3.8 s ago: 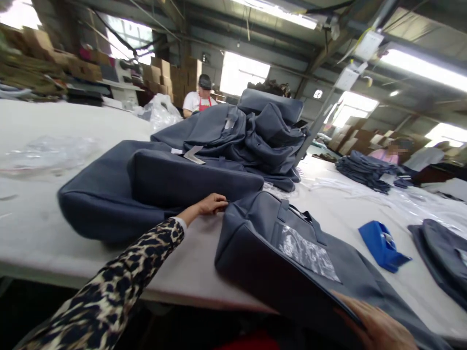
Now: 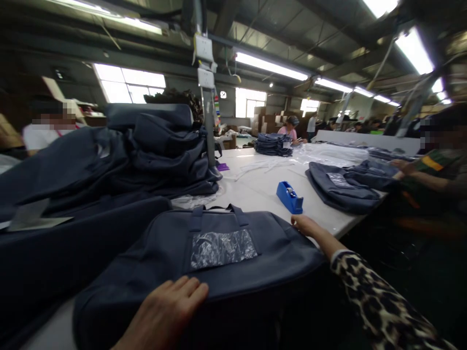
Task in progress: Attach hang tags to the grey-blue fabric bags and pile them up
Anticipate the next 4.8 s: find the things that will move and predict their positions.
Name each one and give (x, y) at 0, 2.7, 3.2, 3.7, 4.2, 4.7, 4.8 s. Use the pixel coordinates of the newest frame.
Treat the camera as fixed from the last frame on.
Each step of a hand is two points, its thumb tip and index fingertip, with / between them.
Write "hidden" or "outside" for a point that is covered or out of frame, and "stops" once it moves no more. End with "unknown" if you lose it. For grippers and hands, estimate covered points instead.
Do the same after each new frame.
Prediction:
grey-blue fabric bag with clear pocket: (208, 267) (209, 253) (198, 263) (216, 250) (210, 257) (217, 256) (218, 257)
left hand: (182, 297)/(201, 297) (173, 315)/(174, 304) (82, 322)/(122, 311) (137, 259)/(134, 260) (99, 322)/(132, 312) (122, 330)/(130, 303) (121, 325)/(125, 306)

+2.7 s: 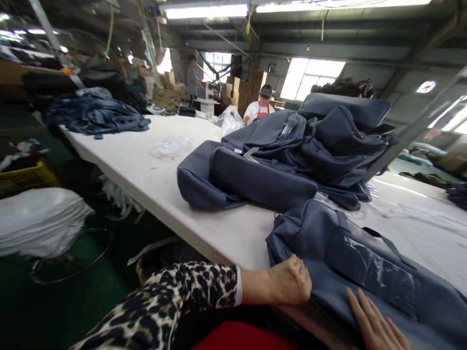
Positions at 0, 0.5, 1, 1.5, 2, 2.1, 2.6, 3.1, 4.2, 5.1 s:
grey-blue fabric bag with clear pocket: (365, 277) (368, 280) (379, 284) (368, 283) (373, 289) (375, 291) (382, 295) (345, 271) (350, 278) (457, 279)
left hand: (306, 282)/(304, 273) (276, 232)/(280, 243) (299, 221)/(292, 219) (282, 241)/(284, 249) (282, 255)/(280, 241) (283, 252)/(277, 240) (284, 254)/(283, 247) (312, 263)/(321, 258) (340, 334)/(370, 326) outside

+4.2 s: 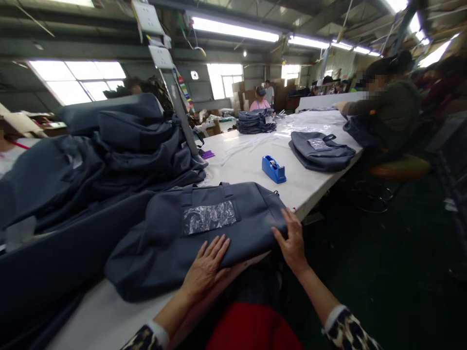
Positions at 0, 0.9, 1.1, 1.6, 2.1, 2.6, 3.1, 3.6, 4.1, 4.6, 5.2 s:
grey-blue fabric bag with clear pocket: (201, 233) (203, 190) (187, 174) (211, 238) (206, 229) (202, 229) (211, 221) (207, 219) (199, 236) (203, 236) (202, 237)
paper hang tags: hidden hidden hidden hidden (224, 183) (224, 183) (224, 183) (224, 183) (224, 183) (224, 183) (234, 187)
left hand: (226, 265)/(229, 241) (206, 182)/(203, 178) (177, 123)/(181, 126) (176, 209)/(176, 217) (177, 205)/(183, 211) (184, 209)/(181, 216) (192, 204)/(188, 194) (200, 208)/(196, 199) (215, 196)/(211, 189) (217, 197)/(214, 190) (221, 195)/(225, 188)
right hand: (273, 228)/(281, 213) (258, 218)/(258, 211) (242, 216)/(247, 194) (213, 224)/(214, 209) (178, 243)/(184, 219) (168, 254)/(181, 230) (165, 261)/(175, 238) (201, 250)/(199, 232) (201, 255)/(202, 232) (239, 196)/(248, 175) (243, 185)/(246, 182)

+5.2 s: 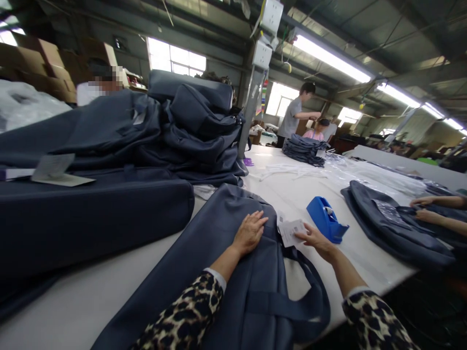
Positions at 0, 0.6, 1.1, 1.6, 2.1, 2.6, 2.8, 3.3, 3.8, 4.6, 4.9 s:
grey-blue fabric bag with clear pocket: (219, 272) (220, 273) (215, 278) (215, 276) (214, 275) (213, 272) (220, 260) (224, 250) (224, 252) (219, 267) (219, 268)
paper hang tags: (291, 232) (279, 226) (260, 227) (271, 242) (275, 237) (270, 236) (275, 233) hidden hidden hidden hidden
left hand: (261, 227)/(268, 219) (268, 229)/(277, 227) (260, 218)/(267, 217) (273, 242)/(274, 232) (270, 243)/(277, 227) (267, 242)/(272, 228) (278, 245)/(273, 227) (282, 236)/(283, 228) (283, 238)/(282, 230) (279, 248)/(277, 222) (277, 242)/(279, 226)
right hand: (296, 230)/(294, 223) (280, 221)/(278, 220) (267, 234)/(261, 230) (290, 238)/(291, 234) (294, 239)/(293, 241) (296, 235)/(298, 240) (291, 230)/(291, 232) (284, 228)/(284, 230) (290, 226)/(290, 229) (301, 237)/(302, 238) (301, 231)/(301, 232)

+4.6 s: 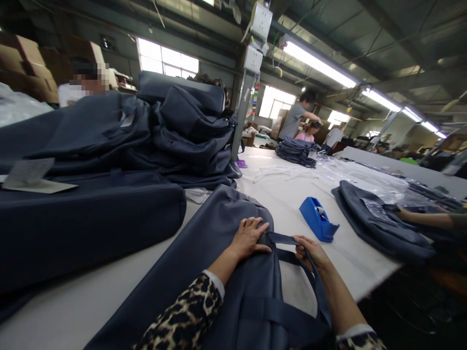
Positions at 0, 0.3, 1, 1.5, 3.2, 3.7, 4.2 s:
grey-blue fabric bag with clear pocket: (212, 272) (211, 273) (204, 290) (202, 308) (204, 282) (183, 307) (167, 346)
left hand: (272, 251)/(269, 224) (270, 245)/(272, 227) (262, 240)/(263, 222) (255, 254)/(255, 229) (275, 321)/(264, 279) outside/(261, 305) (252, 317)/(244, 305)
right hand: (294, 238)/(294, 239) (293, 232)/(293, 233) (311, 281)/(315, 286) (318, 286)/(322, 293) unknown

